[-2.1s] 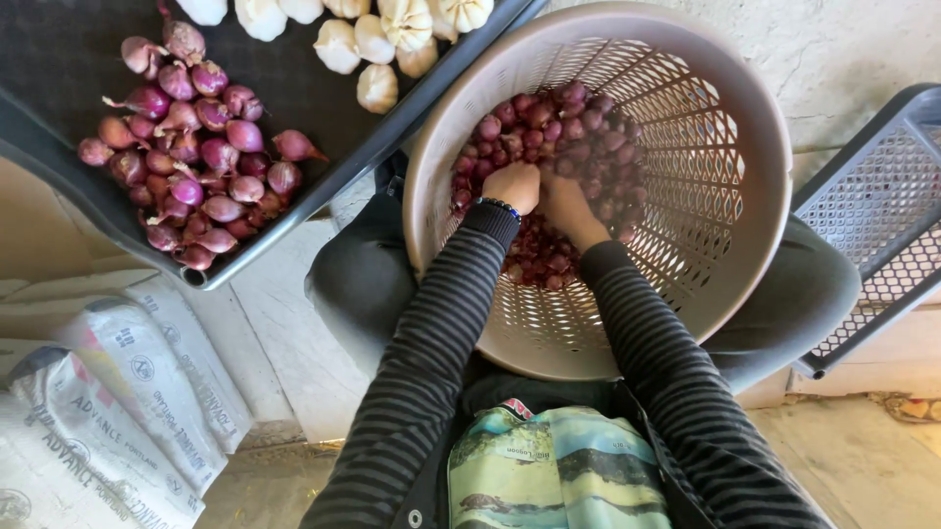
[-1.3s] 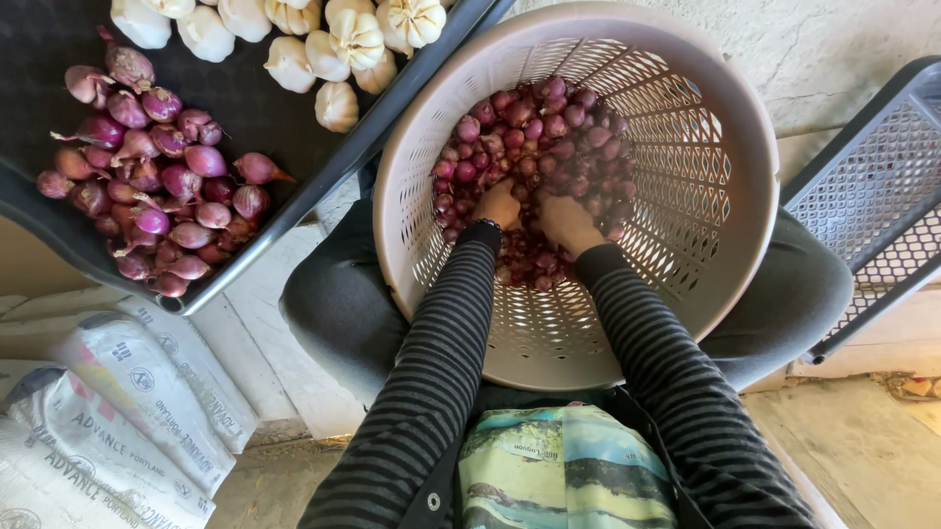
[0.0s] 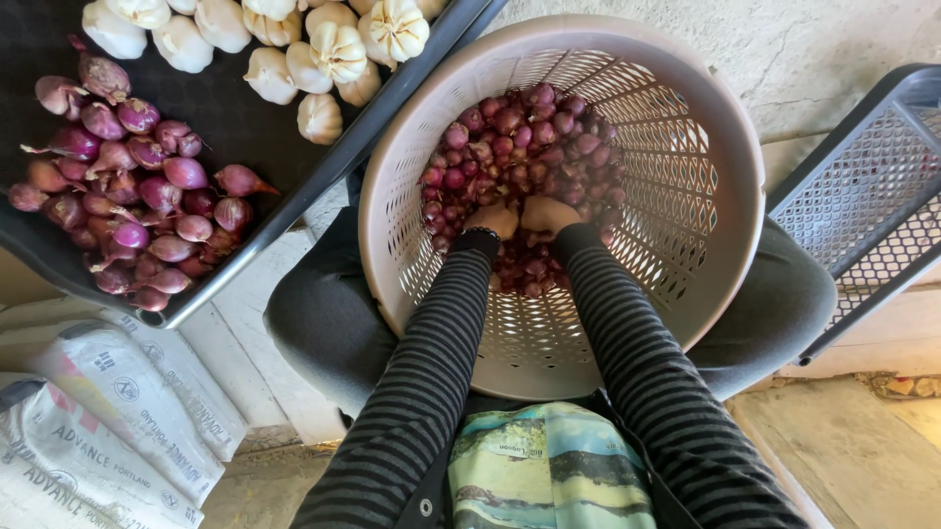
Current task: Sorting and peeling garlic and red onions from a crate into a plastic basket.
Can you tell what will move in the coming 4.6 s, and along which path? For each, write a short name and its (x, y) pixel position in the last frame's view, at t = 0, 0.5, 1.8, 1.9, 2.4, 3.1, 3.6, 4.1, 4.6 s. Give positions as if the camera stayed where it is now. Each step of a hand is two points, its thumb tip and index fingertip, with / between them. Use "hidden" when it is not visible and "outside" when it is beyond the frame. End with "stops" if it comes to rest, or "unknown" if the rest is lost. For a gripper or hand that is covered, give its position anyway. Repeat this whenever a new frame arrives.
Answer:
white garlic bulb: hidden hidden (549, 215) (555, 215) (565, 158) (419, 8) outside hidden hidden
left hand: (514, 201)/(509, 203) (511, 213)/(505, 215) (558, 212)/(553, 168) (559, 206)/(556, 169) (567, 168)/(569, 131) (412, 54)/(387, 22) (390, 42)/outside (495, 117)/(489, 107) (516, 189)/(516, 190)
right hand: (524, 222)/(526, 224) (521, 219)/(523, 229) (540, 242)/(547, 197) (556, 223)/(552, 190) (574, 185)/(586, 142) (447, 49)/outside (405, 21)/outside (544, 92)/(552, 79) (530, 218)/(532, 200)

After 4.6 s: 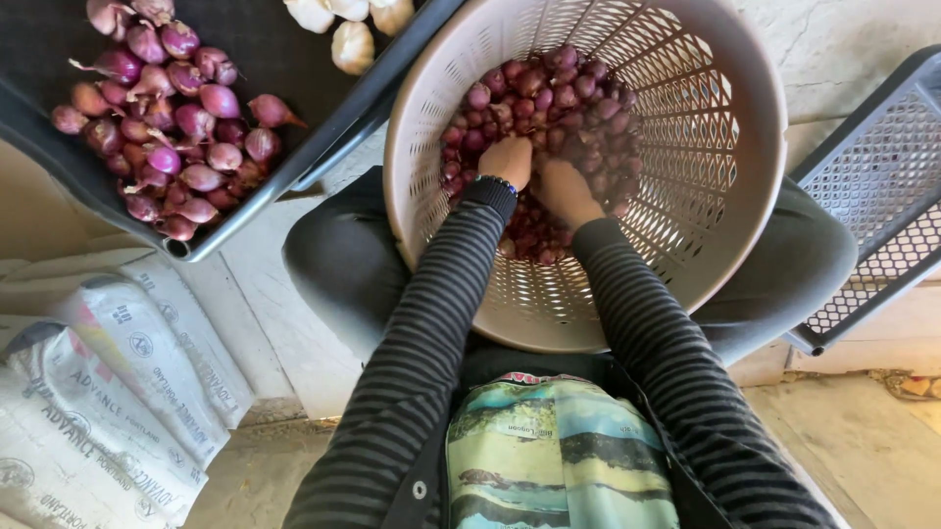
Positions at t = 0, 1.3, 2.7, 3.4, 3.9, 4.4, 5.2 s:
white garlic bulb: hidden hidden hidden hidden hidden (553, 161) (433, 38)
left hand: (521, 157)/(521, 159) (528, 197)/(532, 175) (506, 181)/(506, 181) (505, 201)/(500, 207) (563, 188)/(563, 189) (567, 170)/(561, 122) (468, 46)/(435, 0)
right hand: (534, 185)/(536, 168) (556, 161)/(573, 147) (523, 191)/(520, 182) (519, 218)/(514, 203) (584, 224)/(585, 213) (568, 134)/(558, 143) (482, 53)/(491, 10)

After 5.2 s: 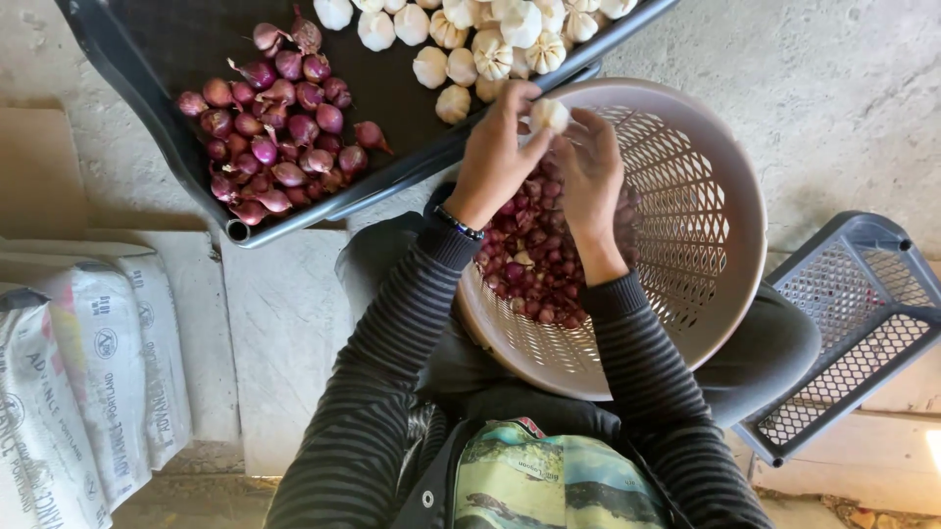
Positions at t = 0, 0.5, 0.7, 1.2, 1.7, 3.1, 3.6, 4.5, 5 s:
white garlic bulb: (548, 118) (461, 84) (467, 87) (459, 94) stops
white garlic bulb: hidden hidden hidden hidden hidden hidden (572, 164) (572, 26) (563, 25)
left hand: (554, 132)/(538, 98) (467, 85)/(443, 65) (473, 90)/(453, 69) (497, 86)/(479, 63) (533, 229)/(532, 230) (545, 234)/(535, 228) (573, 162)/(568, 152) (554, 91)/(554, 26) (556, 88)/(557, 39)
right hand: (560, 140)/(571, 113) (481, 131)/(483, 86) (486, 132)/(487, 86) (550, 150)/(549, 118) (535, 271)/(533, 266) (541, 237)/(538, 226) (580, 180)/(586, 162) (575, 59)/(594, 17) (567, 52)/(584, 20)

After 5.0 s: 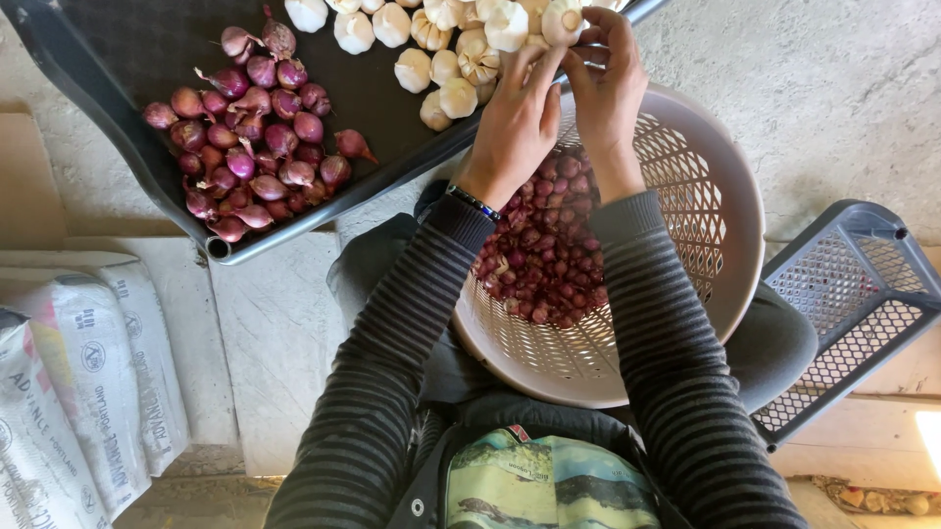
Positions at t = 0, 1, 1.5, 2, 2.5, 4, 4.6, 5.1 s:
white garlic bulb: (563, 21) (549, 6) (425, 27) (409, 45) (414, 42) hidden hidden hidden
left hand: (556, 89)/(558, 37) (528, 45)/(521, 4) (418, 27)/(407, 5) (412, 57)/(397, 24) (417, 54)/(392, 11) (517, 243)/(514, 245) (515, 266)/(508, 264) (560, 221)/(544, 208)
right hand: (566, 49)/(585, 15) (552, 26)/outside (456, 49)/(458, 3) (442, 78)/(423, 36) (468, 88)/(460, 48) (522, 263)/(529, 271) (524, 279)/(525, 265) (561, 240)/(567, 216)

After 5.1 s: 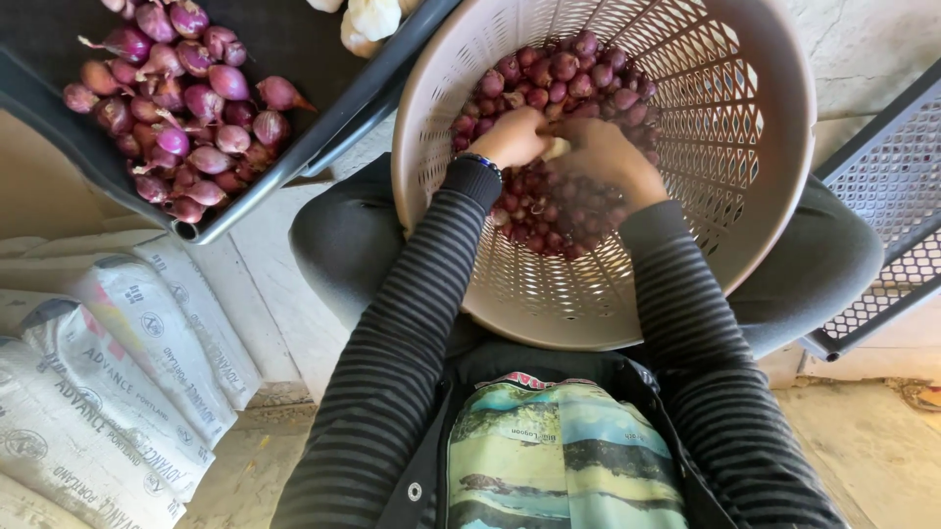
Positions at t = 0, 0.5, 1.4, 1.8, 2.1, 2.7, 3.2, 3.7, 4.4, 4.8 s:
white garlic bulb: (554, 147) (541, 123) outside outside hidden hidden hidden hidden hidden hidden
left hand: (554, 143)/(537, 128) (544, 111)/(533, 107) outside outside outside (549, 176)/(548, 175) (515, 170)/(516, 171) (533, 204)/(530, 202) (531, 237)/(526, 233) (539, 231)/(535, 220)
right hand: (551, 169)/(559, 136) (546, 138)/(548, 111) outside outside outside (560, 201)/(558, 194) (564, 221)/(558, 216) (566, 208)/(563, 208) (556, 248)/(564, 230) (557, 240)/(562, 239)

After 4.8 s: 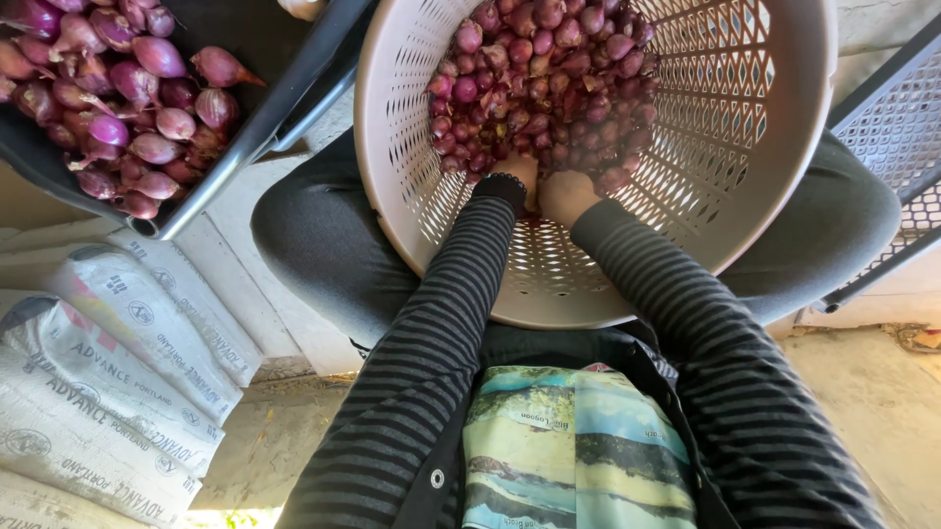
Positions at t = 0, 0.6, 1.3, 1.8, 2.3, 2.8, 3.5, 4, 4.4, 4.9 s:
white garlic bulb: hidden hidden hidden hidden hidden hidden hidden hidden (524, 92) (488, 100)
left hand: (528, 192)/(525, 180) (532, 215)/(527, 207) (527, 138)/(524, 141) (527, 119)/(523, 114) (532, 163)/(527, 156) (519, 205)/(516, 197) (521, 202)/(517, 201) (550, 91)/(542, 59) (538, 90)/(521, 53) (500, 118)/(465, 82)
right hand: (548, 201)/(553, 200) (533, 237)/(544, 195) (508, 206)/(513, 186) (546, 154)/(550, 152) (540, 213)/(538, 210) (557, 210)/(557, 215) (529, 227)/(541, 224) (543, 154)/(537, 137) (532, 122)/(534, 65) (503, 132)/(506, 59)

